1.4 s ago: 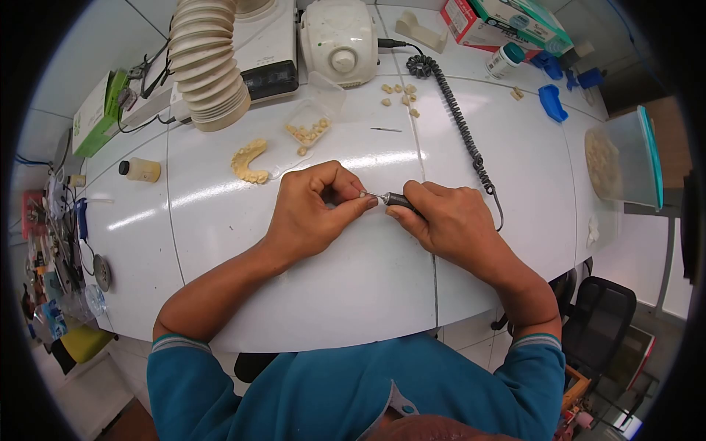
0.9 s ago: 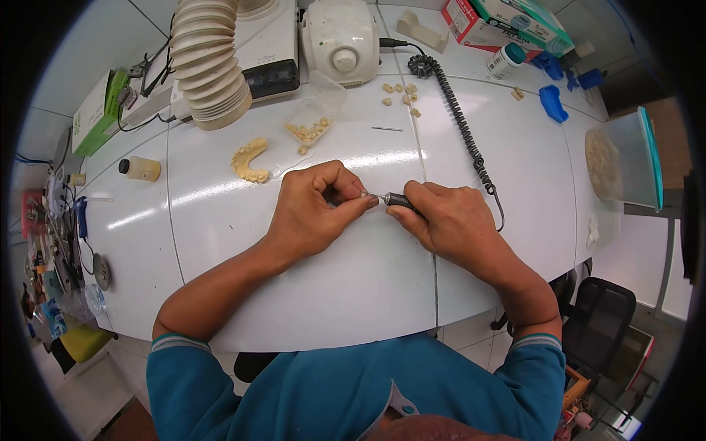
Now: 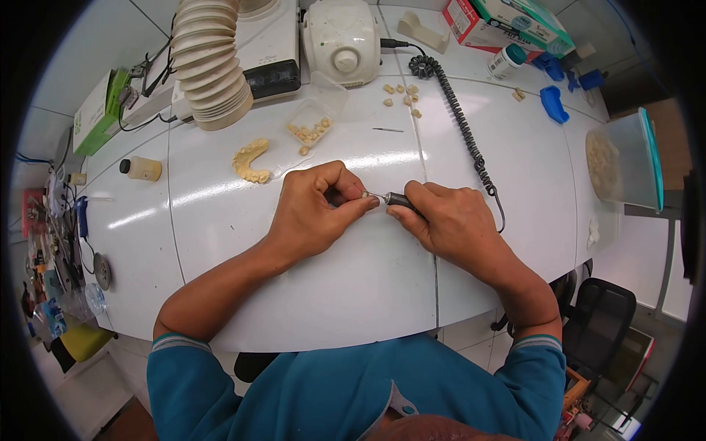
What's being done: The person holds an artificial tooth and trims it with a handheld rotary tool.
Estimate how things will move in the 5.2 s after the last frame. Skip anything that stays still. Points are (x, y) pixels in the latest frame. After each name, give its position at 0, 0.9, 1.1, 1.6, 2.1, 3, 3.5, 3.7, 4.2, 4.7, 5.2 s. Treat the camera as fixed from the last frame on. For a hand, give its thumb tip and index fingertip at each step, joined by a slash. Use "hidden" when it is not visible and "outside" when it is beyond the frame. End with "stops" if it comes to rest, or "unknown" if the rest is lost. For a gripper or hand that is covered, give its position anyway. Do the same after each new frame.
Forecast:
small ivory artificial tooth: (365, 195) (365, 194) (365, 194) (365, 193) (365, 193) (366, 196) (366, 197) (366, 197) (366, 189) (363, 188) (359, 179)
black corded rotary handpiece: (409, 203) (410, 203) (410, 203) (411, 203) (411, 203) (410, 203) (410, 204) (410, 203) (450, 166) (457, 150) (457, 150)
left hand: (372, 204)/(353, 202) (371, 204)/(353, 202) (372, 204)/(353, 202) (373, 201)/(352, 200) (373, 201)/(352, 200) (371, 207)/(354, 203) (372, 207)/(354, 204) (372, 206)/(353, 203) (370, 196)/(355, 187) (368, 194)/(357, 184) (359, 184)/(358, 169)

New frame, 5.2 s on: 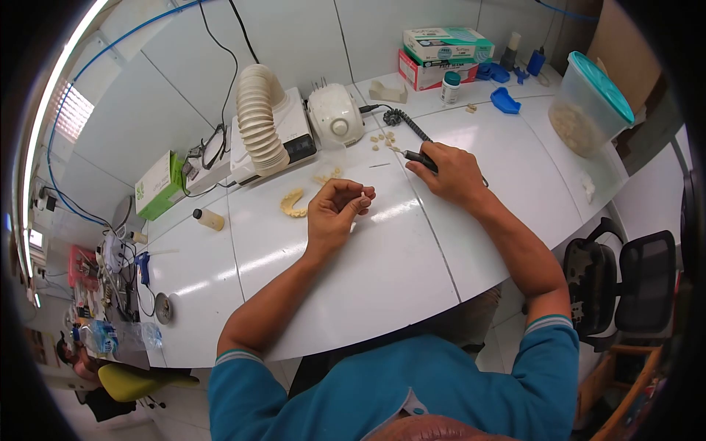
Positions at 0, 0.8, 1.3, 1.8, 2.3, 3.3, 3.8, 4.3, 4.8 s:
black corded rotary handpiece: (424, 160) (425, 161) (424, 160) (424, 162) (400, 194) stops
left hand: (363, 197)/(360, 188) (357, 191)/(355, 182) (357, 190)/(356, 180) (362, 194)/(357, 185) (369, 199)/(363, 196) (370, 202)/(367, 198) stops
right hand: (410, 165)/(427, 161) (410, 166)/(428, 163) (411, 166)/(428, 162) (408, 169)/(426, 164) (389, 202)/(411, 195) stops

